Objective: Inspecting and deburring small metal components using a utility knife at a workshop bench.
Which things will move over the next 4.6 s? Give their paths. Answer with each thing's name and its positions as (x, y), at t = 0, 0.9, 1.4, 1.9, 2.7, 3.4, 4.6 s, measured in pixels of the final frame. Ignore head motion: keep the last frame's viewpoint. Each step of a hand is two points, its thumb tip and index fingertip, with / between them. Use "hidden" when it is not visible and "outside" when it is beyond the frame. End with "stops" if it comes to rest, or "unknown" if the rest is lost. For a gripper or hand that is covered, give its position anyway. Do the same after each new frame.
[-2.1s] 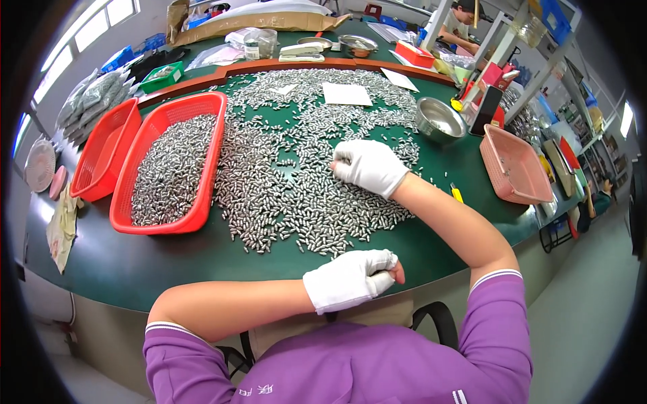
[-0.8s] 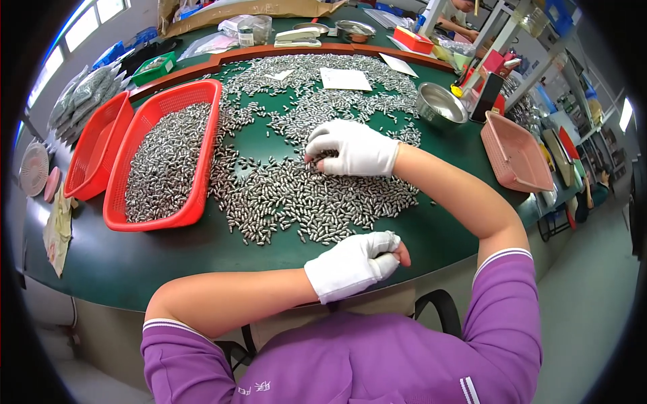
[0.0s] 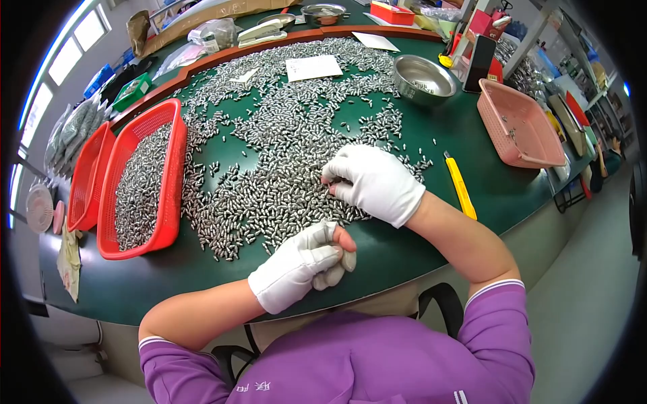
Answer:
small silver metal component: hidden hidden hidden (310, 208) (313, 213) (305, 216) (263, 202)
left hand: (338, 251)/(349, 248) (311, 219)/(311, 221) (316, 224)/(321, 223) (304, 213)/(311, 226) (302, 216)/(309, 219) (301, 213)/(310, 220) (265, 207)/(270, 216)
right hand: (333, 192)/(329, 179) (328, 214)/(299, 172) (322, 217)/(292, 183) (322, 212)/(315, 199) (325, 214)/(317, 206) (331, 190)/(329, 180) (434, 152)/(439, 135)

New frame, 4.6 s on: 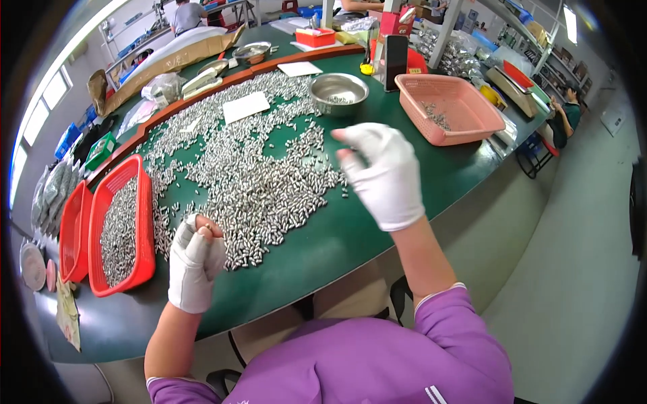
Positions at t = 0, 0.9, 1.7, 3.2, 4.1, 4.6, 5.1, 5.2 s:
yellow utility knife: hidden (348, 261) (301, 288) (376, 168) stops
small silver metal component: (209, 226) (277, 282) (278, 282) hidden hidden hidden hidden hidden
left hand: (211, 229)/(218, 237) (270, 287)/(267, 281) (273, 289)/(267, 291) (211, 222)/(218, 211) (237, 234)/(243, 234) stops
right hand: (346, 154)/(345, 138) (353, 281)/(346, 248) (332, 308)/(304, 280) (263, 201)/(265, 195) (257, 205)/(244, 193) (260, 200)/(259, 194) (246, 225)/(238, 216) (254, 208)/(244, 197)

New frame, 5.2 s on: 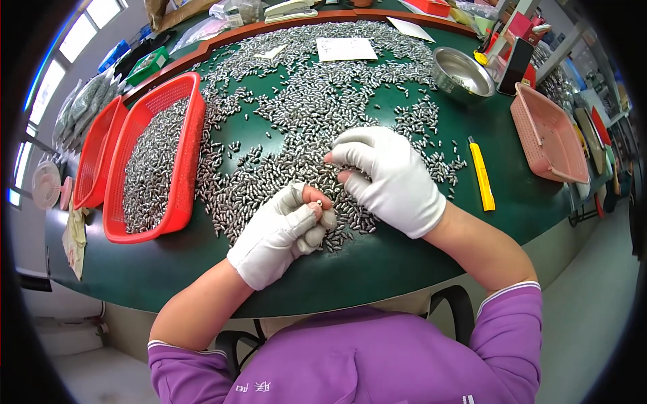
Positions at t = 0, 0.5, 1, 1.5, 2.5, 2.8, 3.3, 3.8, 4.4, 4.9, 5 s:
small silver metal component: hidden hidden hidden hidden hidden hidden hidden hidden (318, 203) (326, 212) (327, 213)
left hand: (319, 203)/(322, 203) (315, 198)/(324, 199) (324, 209)/(326, 200) (316, 197)/(322, 204) (319, 205)/(321, 200) (297, 192)/(312, 190) (297, 192)/(318, 189) (321, 213)/(333, 207) (313, 196)/(326, 204) (322, 211)/(319, 211) (323, 212)/(320, 212)
right hand: (344, 177)/(337, 161) (352, 169)/(354, 162) (328, 216)/(327, 202) (357, 168)/(357, 156) (336, 187)/(332, 180) (366, 160)/(363, 149) (355, 162)/(347, 150) (335, 214)/(302, 183) (353, 173)/(356, 165) (337, 214)/(337, 199) (337, 215)/(340, 203)

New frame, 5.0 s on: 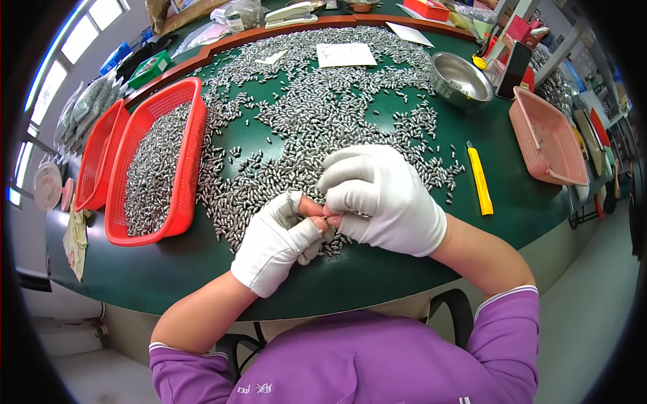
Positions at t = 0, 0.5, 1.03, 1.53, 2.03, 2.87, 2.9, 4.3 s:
yellow utility knife: (480, 179) (480, 179) (480, 179) (480, 179) (478, 173) (409, 275) (407, 275) (368, 285)
small silver metal component: (326, 217) (326, 220) (326, 218) (312, 214) (327, 241) (347, 278) (348, 276) (344, 270)
left hand: (321, 217)/(318, 216) (319, 215)/(319, 218) (317, 211)/(318, 221) (307, 212)/(307, 212) (342, 271)/(331, 273) (341, 281)/(341, 272) (344, 278)/(343, 271) (337, 276)/(334, 275)
right hand: (335, 220)/(338, 208) (335, 219)/(338, 211) (333, 219)/(334, 210) (347, 162)/(353, 157) (471, 182)/(487, 166) (414, 302)/(420, 263) (411, 302)/(419, 263) (403, 316)/(383, 288)

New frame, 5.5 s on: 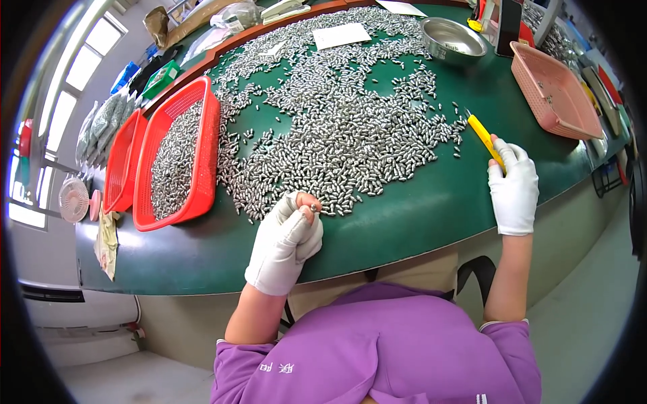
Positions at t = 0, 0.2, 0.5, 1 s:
left hand: (307, 204)/(315, 207) (317, 211)/(319, 210) (354, 227)/(355, 225) (292, 145)/(315, 174)
right hand: (496, 162)/(498, 138) (482, 166)/(490, 136) (365, 236)/(363, 223) (447, 30)/(452, 29)

